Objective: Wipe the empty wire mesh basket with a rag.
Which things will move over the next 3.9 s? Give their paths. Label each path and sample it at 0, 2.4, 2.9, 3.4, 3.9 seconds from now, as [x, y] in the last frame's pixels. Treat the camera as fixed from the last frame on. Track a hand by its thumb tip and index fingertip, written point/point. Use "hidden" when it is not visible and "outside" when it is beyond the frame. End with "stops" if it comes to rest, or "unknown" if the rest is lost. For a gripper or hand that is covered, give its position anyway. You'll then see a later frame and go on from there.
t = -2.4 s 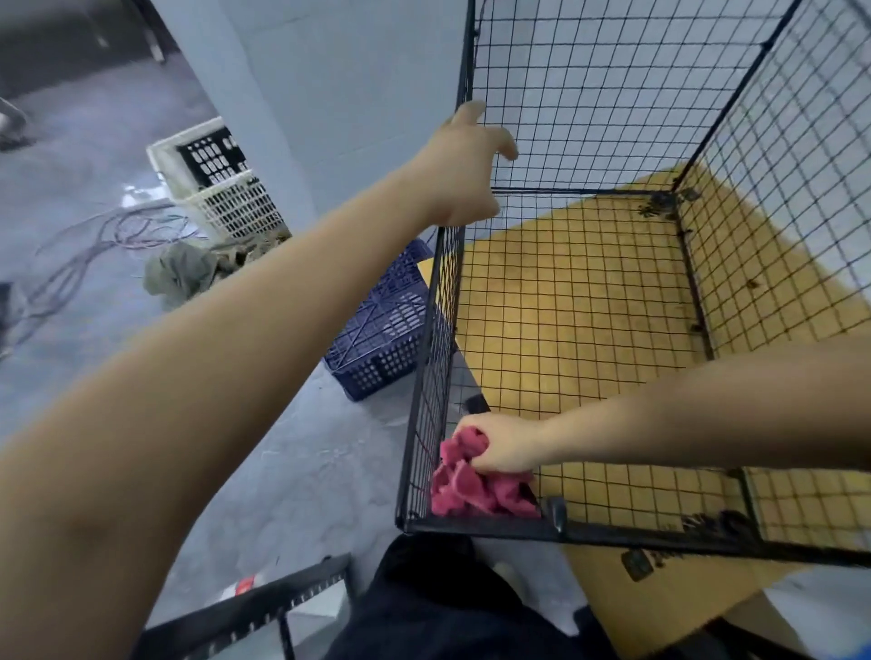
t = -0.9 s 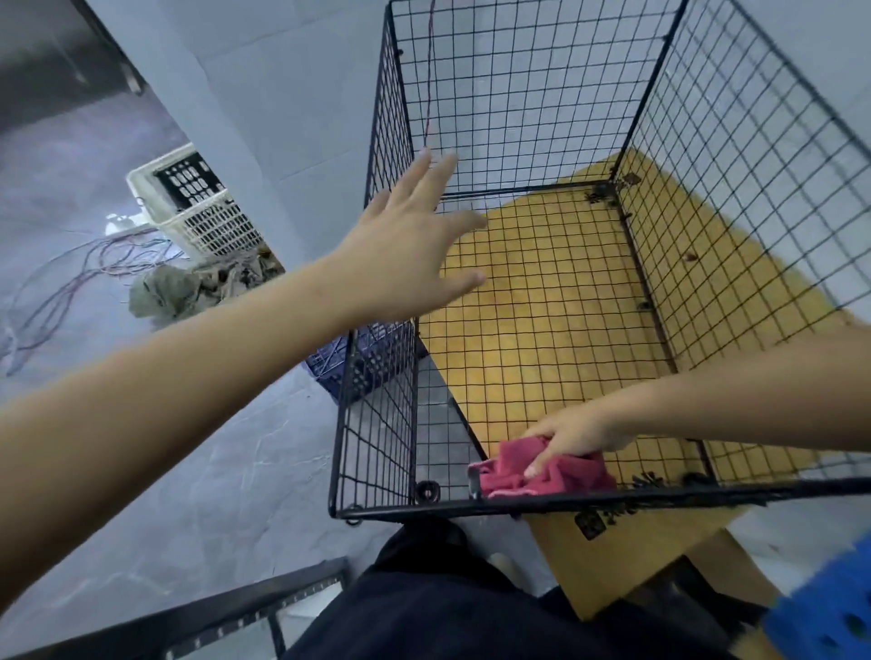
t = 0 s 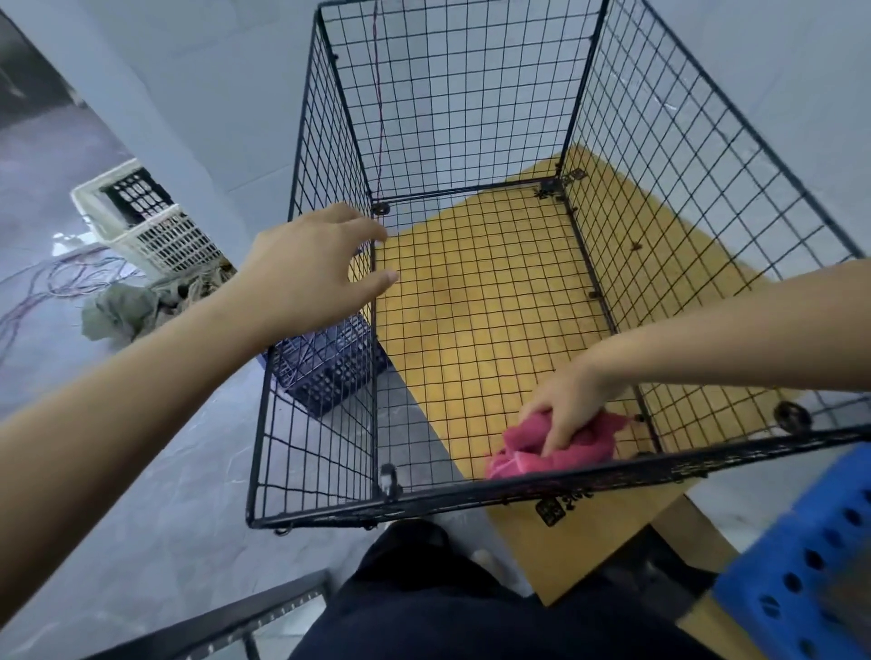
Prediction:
black wire mesh basket: [497, 293] [497, 292] [545, 275] [538, 218] [573, 257]
pink rag: [558, 446] [834, 384] outside [862, 188] outside
left hand: [404, 264]/[391, 224] [454, 270]/[432, 248] [662, 432]/[631, 369] [619, 444]/[654, 409] outside
right hand: [543, 462]/[530, 458] outside/[782, 375] outside outside outside

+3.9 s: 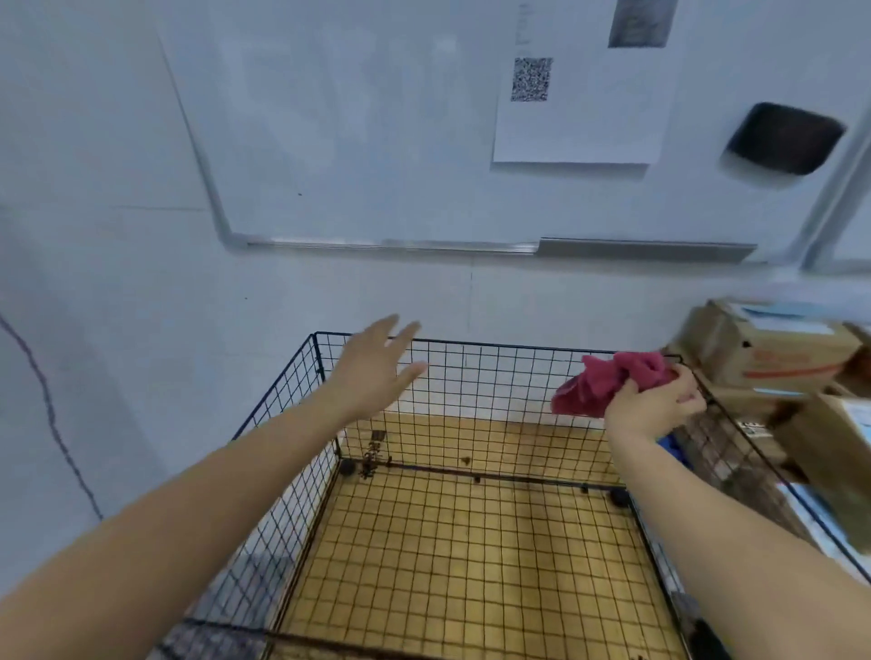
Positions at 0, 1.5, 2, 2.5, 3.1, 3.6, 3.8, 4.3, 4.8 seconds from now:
black wire mesh basket: [476, 524] [444, 503] [480, 503] [465, 496] [436, 478] [445, 476] [457, 481] [477, 498] [467, 485]
pink rag: [610, 382] [471, 401] [622, 410] [558, 444] [353, 420] [383, 460] [441, 467] [593, 477] [463, 469]
left hand: [423, 359]/[417, 315] [328, 363]/[327, 344] [346, 343]/[337, 335] [341, 340]/[337, 328] [343, 337]/[333, 326] [342, 338]/[334, 328] [341, 342]/[337, 328] [331, 362]/[333, 339] [349, 339]/[334, 324]
right hand: [633, 379]/[670, 367] [488, 407]/[505, 383] [593, 416]/[652, 414] [514, 441]/[556, 443] [324, 422]/[356, 420] [390, 450]/[410, 447] [456, 462]/[463, 455] [606, 467]/[626, 476] [445, 452]/[463, 451]

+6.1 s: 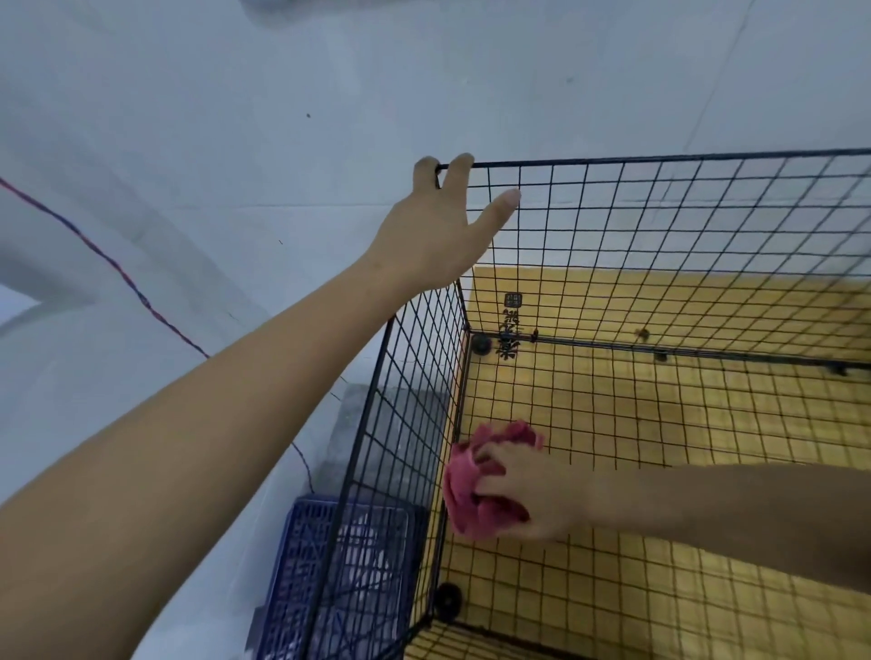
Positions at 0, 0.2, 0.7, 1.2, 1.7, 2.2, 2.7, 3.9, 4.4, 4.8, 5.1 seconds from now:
black wire mesh basket: [646, 435] [644, 448] [658, 461] [679, 481] [713, 518] [724, 507] [781, 524] [776, 499] [780, 504] [787, 501] [795, 503]
pink rag: [486, 479] [484, 558] [495, 424] [499, 420] [507, 579] [538, 382] [657, 634] [719, 629] [793, 475] [826, 423] [841, 417]
left hand: [509, 189]/[465, 151] [509, 191]/[463, 150] [509, 200]/[465, 151] [490, 380]/[446, 274] [519, 403]/[471, 290] [533, 415]/[458, 288] [579, 452]/[505, 305] [602, 354]/[580, 271] [790, 236]/[820, 124] [782, 245]/[818, 119] [783, 253]/[820, 118]
right hand: [490, 530]/[464, 492] [515, 629]/[461, 590] [503, 435]/[476, 403] [500, 442]/[486, 405] [546, 585]/[502, 558] [570, 401]/[551, 363] outside/[661, 640] outside/[722, 602] [856, 483]/[823, 430] [844, 417]/[857, 368] [867, 430]/outside

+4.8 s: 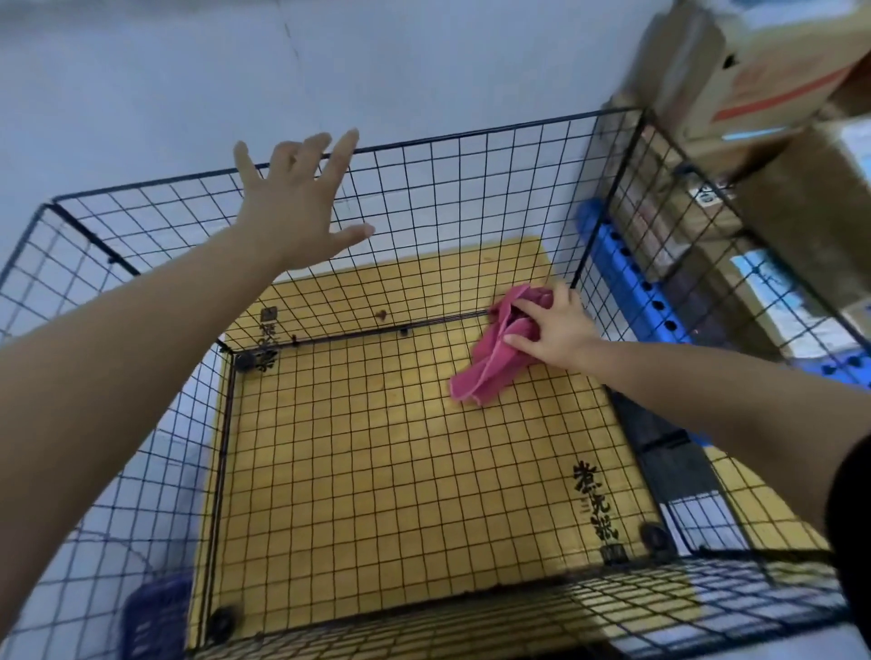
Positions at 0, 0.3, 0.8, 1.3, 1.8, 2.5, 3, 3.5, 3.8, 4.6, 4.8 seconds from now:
black wire mesh basket: [422, 415] [424, 416] [423, 411] [413, 410] [418, 416] [418, 426] [413, 425] [399, 408] stops
pink rag: [501, 346] [515, 338] [562, 470] [552, 509] [495, 388] [482, 471] [433, 336] [292, 240] [102, 249] hidden hidden
left hand: [370, 222]/[350, 124] [371, 227]/[349, 124] [369, 234]/[349, 122] [370, 234]/[350, 123] [372, 235]/[353, 123] [373, 221]/[351, 126] [346, 241]/[322, 149] [347, 329]/[292, 157] [198, 324]/[117, 157] outside/[465, 411] unknown
right hand: [504, 338]/[512, 299] [528, 342]/[534, 309] [603, 491]/[575, 422] [547, 485]/[541, 455] [508, 383]/[503, 365] [491, 488]/[461, 447] [439, 349]/[427, 314] [307, 254]/[268, 187] [79, 273]/outside unknown

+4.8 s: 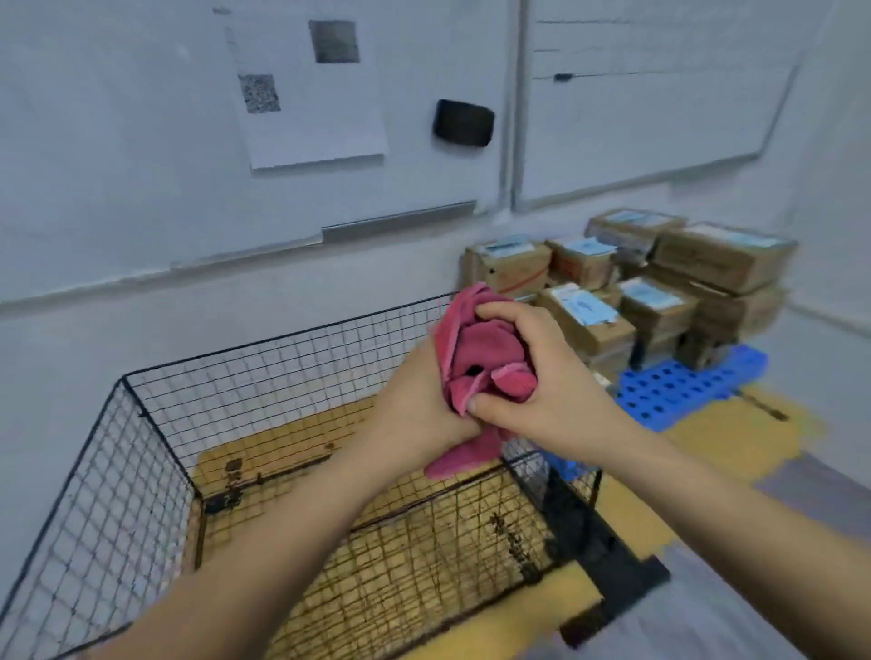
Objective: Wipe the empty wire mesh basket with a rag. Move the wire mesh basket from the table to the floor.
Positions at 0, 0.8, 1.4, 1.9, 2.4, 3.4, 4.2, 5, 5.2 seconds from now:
black wire mesh basket: [347, 497] [347, 497] [347, 497] [347, 497] [347, 497] [365, 494] [287, 516] outside outside
pink rag: [479, 370] [859, 399] [775, 418] [767, 432] [767, 432] hidden hidden hidden hidden
left hand: [503, 412]/[496, 337] [865, 427]/[834, 346] [789, 426]/[772, 390] [754, 372]/[726, 335] [600, 292]/[568, 252] [142, 468]/[88, 436] outside unknown
right hand: [461, 409]/[472, 313] [853, 403]/[842, 365] [770, 416]/[767, 399] [758, 356]/[757, 336] [638, 285]/[632, 259] [495, 365]/[495, 322] [388, 357]/[382, 317] outside outside

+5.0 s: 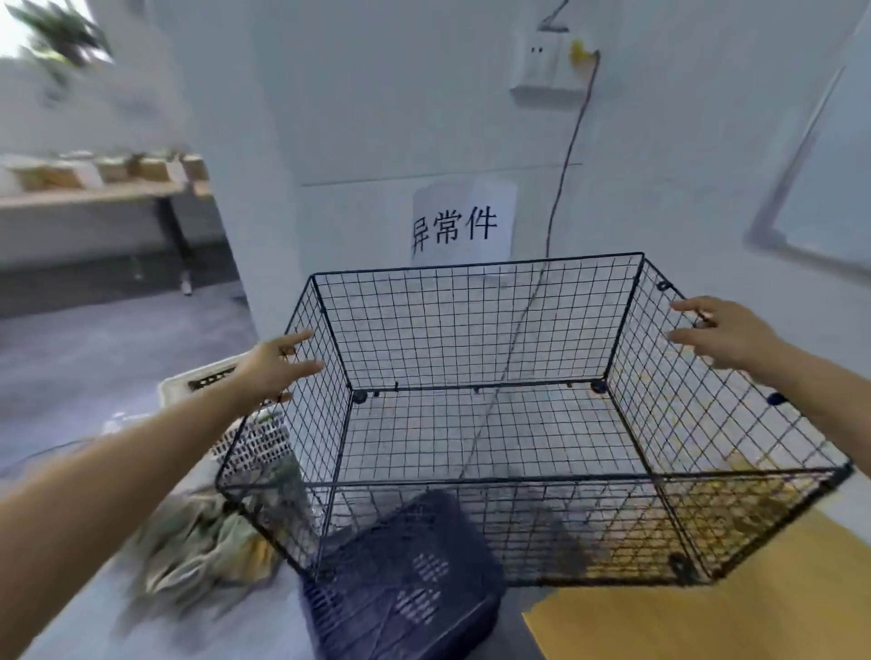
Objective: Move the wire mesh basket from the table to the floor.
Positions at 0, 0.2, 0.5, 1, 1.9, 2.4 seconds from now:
black wire mesh basket: [497, 429] [457, 411] [425, 417] [407, 504] [401, 555] [399, 555]
left hand: [326, 362]/[313, 328] [288, 378]/[277, 348] [270, 422]/[248, 391] [280, 525]/[255, 502] [298, 572]/[277, 563] [291, 555]/[266, 540]
right hand: [663, 334]/[666, 308] [595, 313]/[596, 292] [534, 320]/[530, 304] [498, 407]/[499, 392] [467, 465]/[472, 449] [467, 466]/[475, 438]

